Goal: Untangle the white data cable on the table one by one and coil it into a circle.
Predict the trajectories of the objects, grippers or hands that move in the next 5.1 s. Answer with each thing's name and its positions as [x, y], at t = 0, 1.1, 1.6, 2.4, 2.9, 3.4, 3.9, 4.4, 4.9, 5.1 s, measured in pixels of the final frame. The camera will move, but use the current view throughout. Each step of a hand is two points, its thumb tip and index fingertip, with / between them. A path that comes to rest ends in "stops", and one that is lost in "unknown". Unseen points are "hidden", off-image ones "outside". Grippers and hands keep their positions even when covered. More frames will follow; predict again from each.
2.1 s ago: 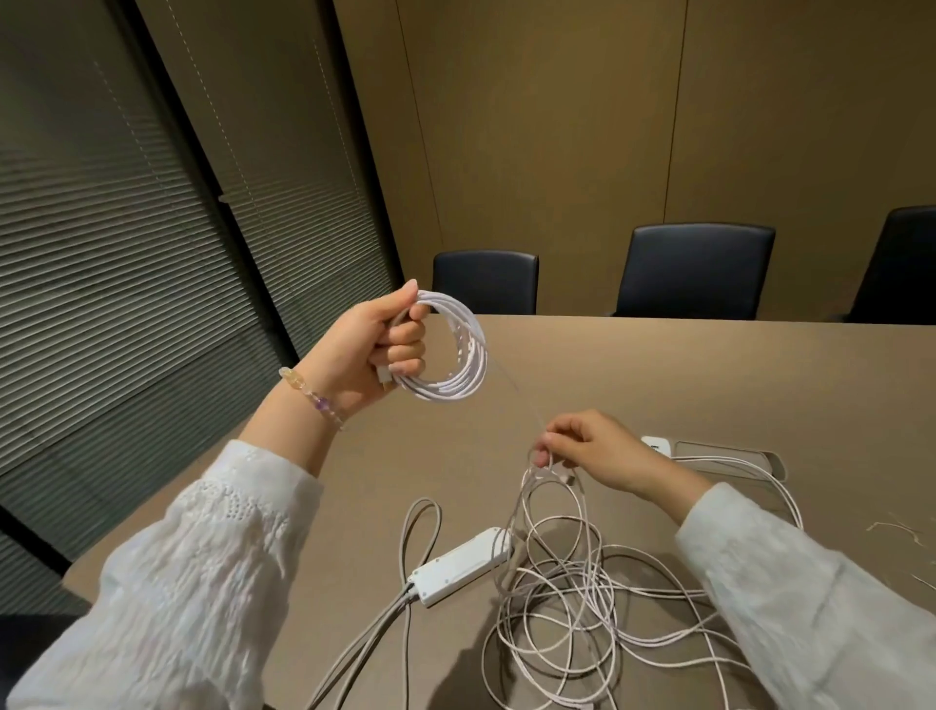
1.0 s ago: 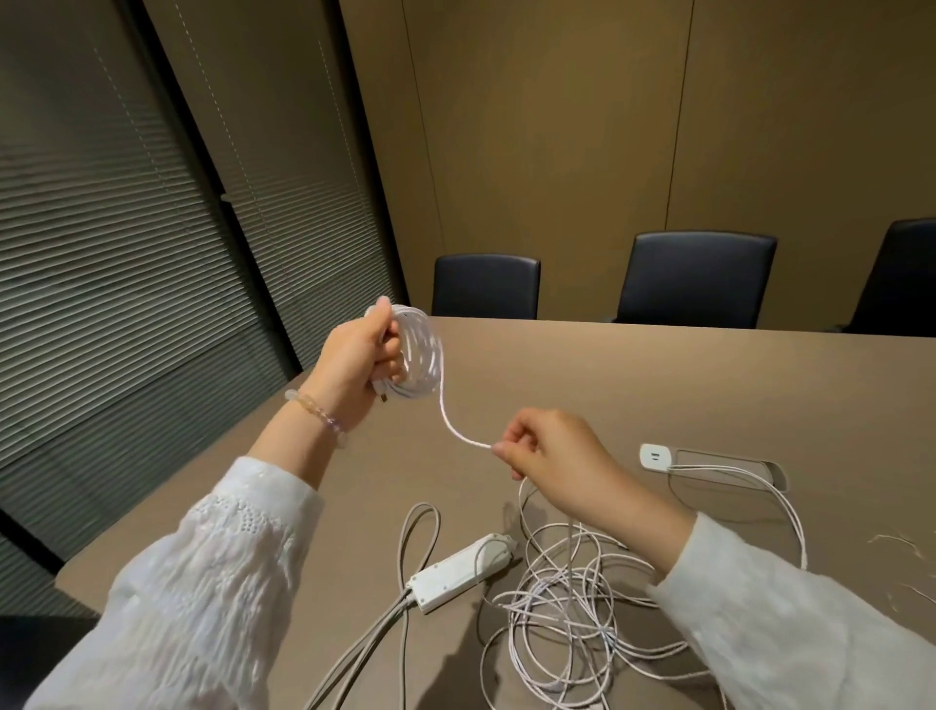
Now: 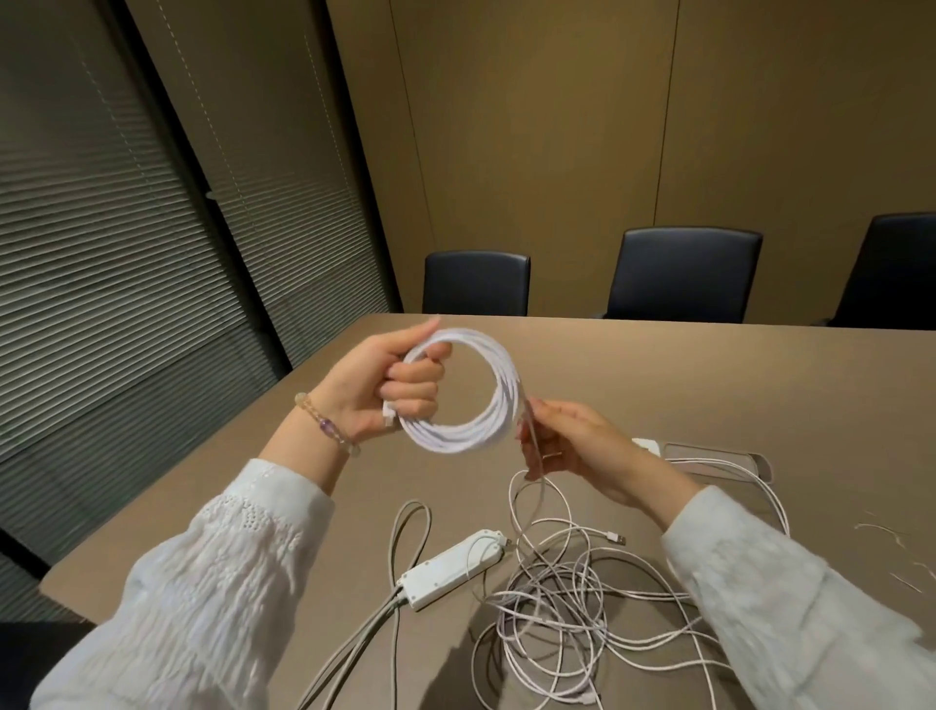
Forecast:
white data cable: [456, 391] [464, 476] [462, 483] [394, 328] [437, 429] [463, 444] [390, 338] [402, 381] [481, 472] [469, 440]
left hand: [447, 326]/[438, 357] [488, 409]/[487, 453] [486, 401]/[457, 438] [361, 266]/[376, 308] [461, 371]/[459, 407] [461, 356]/[452, 407] [356, 271]/[375, 316] [405, 326]/[398, 369] [486, 381]/[474, 432] [461, 357]/[449, 399]
right hand: [521, 405]/[513, 437] [453, 435]/[465, 419] [492, 421]/[501, 420] [496, 473]/[494, 475] [430, 416]/[423, 417] [504, 366]/[516, 385] [524, 479]/[529, 459] [449, 432]/[451, 433] [486, 402]/[500, 402] [537, 403]/[539, 400]

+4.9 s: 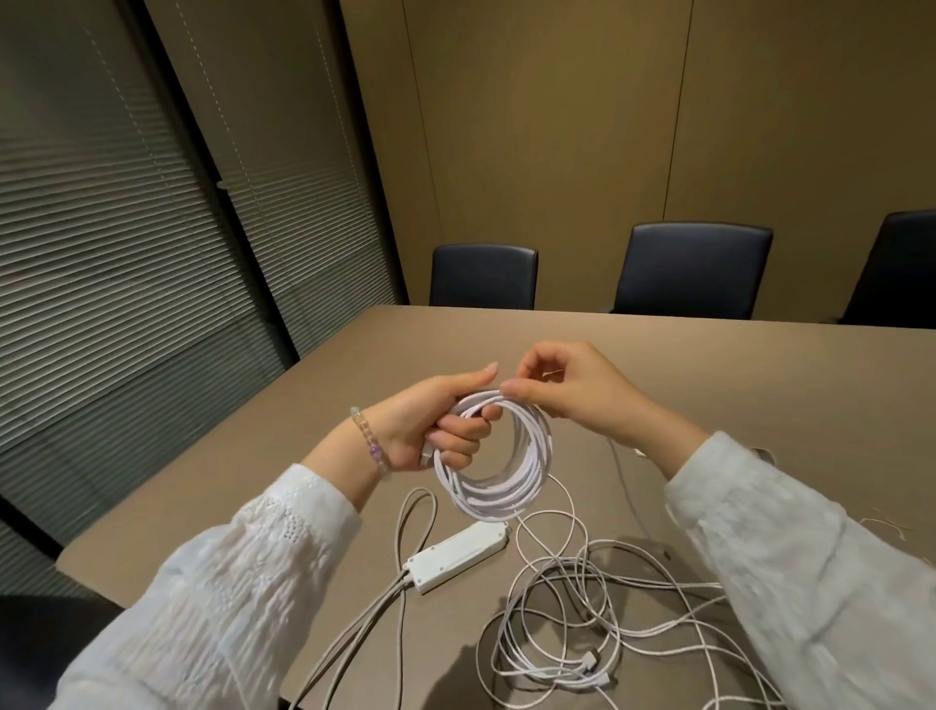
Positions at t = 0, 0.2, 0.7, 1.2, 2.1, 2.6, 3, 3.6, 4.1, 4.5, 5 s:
white data cable: [493, 455] [481, 424] [463, 381] [463, 394] [495, 388] [509, 398] [574, 481] [721, 501] [835, 545] [843, 560] [830, 561]
thin white twist tie: hidden hidden hidden hidden hidden [892, 570] [892, 570] [892, 570] [892, 570] [892, 570] [872, 565]
left hand: [498, 367]/[486, 416] [475, 343]/[462, 384] [433, 314]/[438, 352] [431, 330]/[435, 366] [461, 334]/[485, 355] [474, 334]/[487, 372] [571, 355]/[567, 435] [709, 405]/[715, 478] [830, 485]/[829, 510] [826, 506]/[832, 527] [813, 510]/[818, 533]
right hand: [499, 387]/[512, 388] [548, 390]/[550, 387] [537, 454]/[509, 426] [497, 428]/[509, 422] [521, 407]/[546, 408] [521, 464]/[521, 462] [563, 390]/[555, 347] [733, 426]/[740, 428] [901, 503]/[895, 507] [935, 572]/[922, 569] [930, 574]/[915, 561]

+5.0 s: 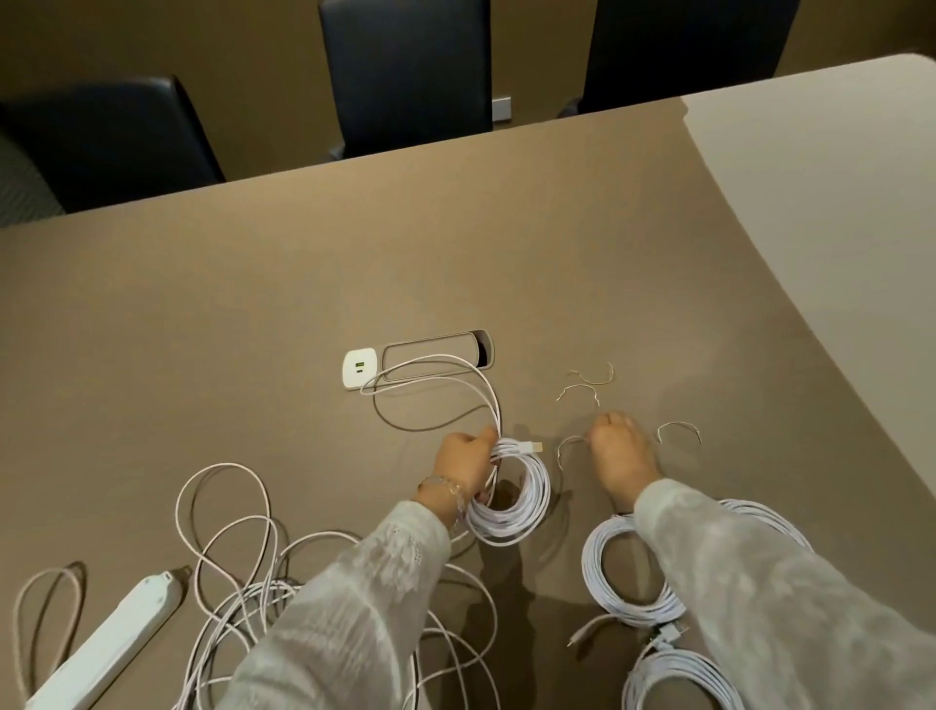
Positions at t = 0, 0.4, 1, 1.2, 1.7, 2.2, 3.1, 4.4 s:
white data cable: [507, 492] [495, 499] [483, 603] [473, 629] [432, 646] [433, 691] outside outside
thin white twist tie: [567, 441] [530, 410] hidden hidden hidden hidden outside outside
left hand: [494, 431]/[497, 462] [476, 433]/[484, 470] [460, 488]/[469, 542] [435, 515]/[453, 552] [399, 574]/[402, 605] [420, 590]/[428, 621] outside outside
right hand: [610, 436]/[602, 420] [544, 420]/[534, 410] [478, 562]/[491, 574] [481, 602]/[487, 616] [441, 641]/[444, 646] [438, 653]/[430, 653] outside outside

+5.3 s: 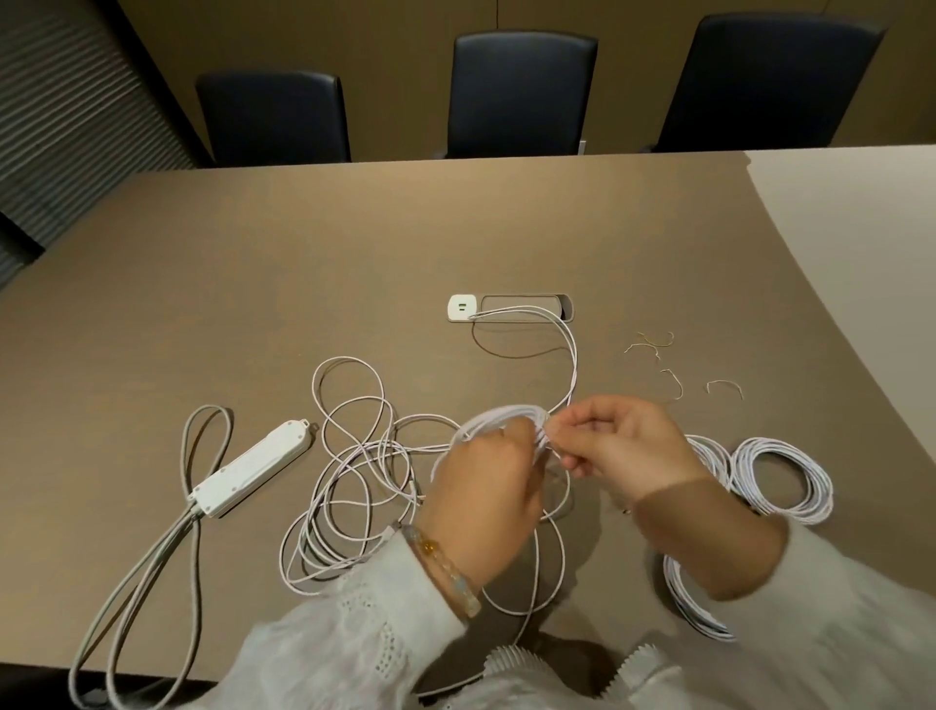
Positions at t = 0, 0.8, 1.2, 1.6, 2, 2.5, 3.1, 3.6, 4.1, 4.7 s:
white data cable: [505, 436] [533, 473] [539, 525] [548, 491] [577, 453] [576, 441] [642, 405] [627, 401] [613, 396] [618, 392]
thin white twist tie: [543, 436] [555, 452] [561, 463] [566, 428] [615, 415] hidden hidden hidden hidden hidden
thin white twist tie: [676, 381] [676, 381] [676, 381] [676, 381] [676, 381] [676, 381] [676, 381] [674, 377] [659, 395] [644, 389]
left hand: [536, 465]/[529, 463] [566, 470]/[555, 475] [571, 482]/[567, 492] [555, 379]/[552, 422] [565, 463]/[567, 440] [583, 410]/[562, 409] [656, 372]/[642, 393] [610, 366]/[620, 383] [601, 364]/[613, 381] [602, 359]/[611, 378]
right hand: [543, 431]/[548, 430] [575, 451]/[562, 442] [557, 478]/[552, 448] [560, 448]/[558, 425] [609, 418]/[610, 411] [606, 413]/[606, 381] [660, 386]/[644, 377] [680, 387]/[677, 383] [660, 378]/[658, 376] [671, 378]/[664, 374]

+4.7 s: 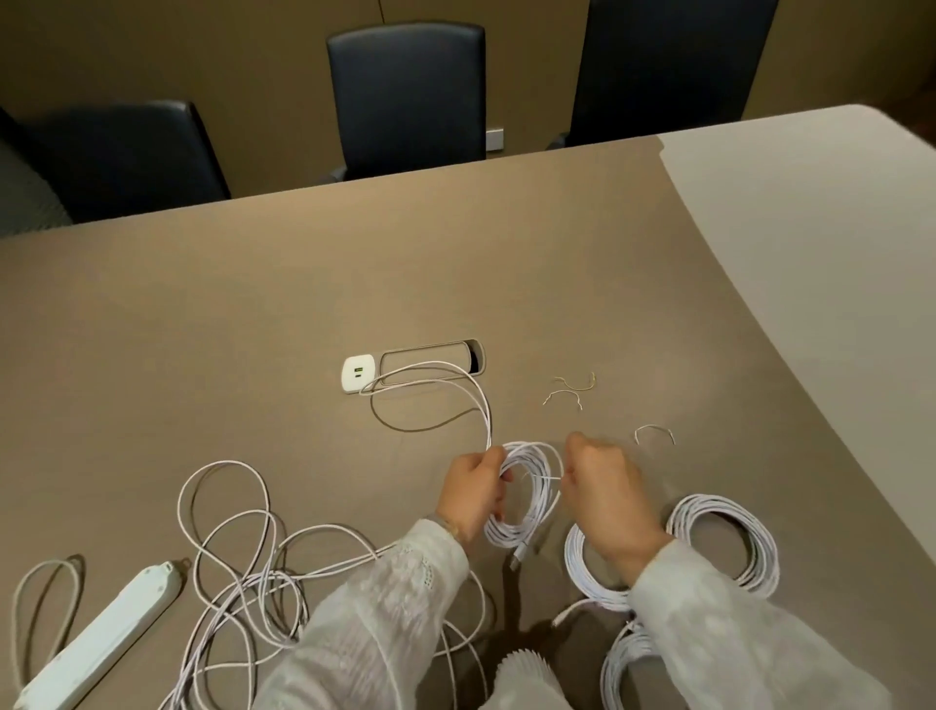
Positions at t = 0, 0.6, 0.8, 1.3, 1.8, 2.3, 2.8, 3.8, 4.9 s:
white data cable: [521, 495] [481, 536] [463, 567] [434, 685] outside outside outside outside [559, 664]
thin white twist tie: [553, 479] [493, 528] [463, 561] [420, 648] outside outside hidden hidden hidden
left hand: [499, 451]/[511, 478] [484, 507]/[483, 559] [455, 541]/[475, 547] [415, 648]/[425, 627] outside outside outside outside [507, 595]/[530, 630]
right hand: [579, 470]/[570, 465] [484, 530]/[505, 535] [460, 568]/[478, 559] [427, 643]/[427, 643] outside outside outside outside [592, 696]/[605, 670]

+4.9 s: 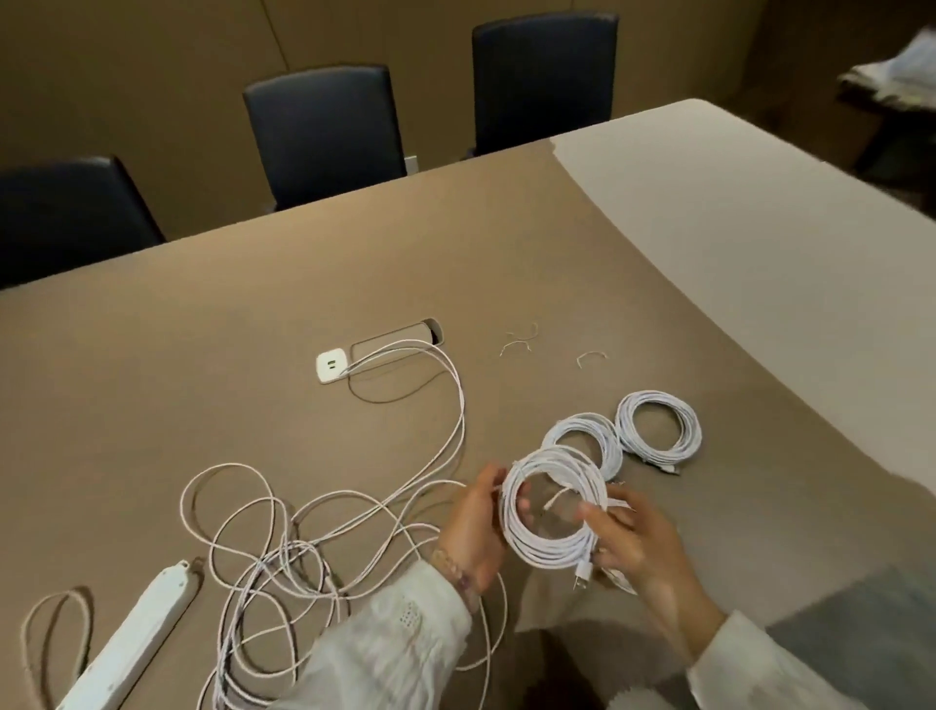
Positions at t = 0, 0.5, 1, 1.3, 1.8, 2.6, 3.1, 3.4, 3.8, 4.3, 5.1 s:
white data cable: [554, 508] [637, 516] [600, 494] stops
white data cable: [300, 571] [300, 571] [300, 571] [300, 571] [300, 571] [330, 641] [321, 632] [300, 657] [298, 661] [268, 674] [225, 687]
left hand: [505, 465]/[527, 479] [606, 503]/[621, 500] [531, 509]/[541, 505] [422, 586]/[430, 579] outside outside outside outside outside outside outside
right hand: [581, 509]/[587, 494] [666, 518]/[661, 498] [620, 502]/[628, 467] [509, 537]/[493, 529] outside outside outside outside outside/[252, 658] outside outside

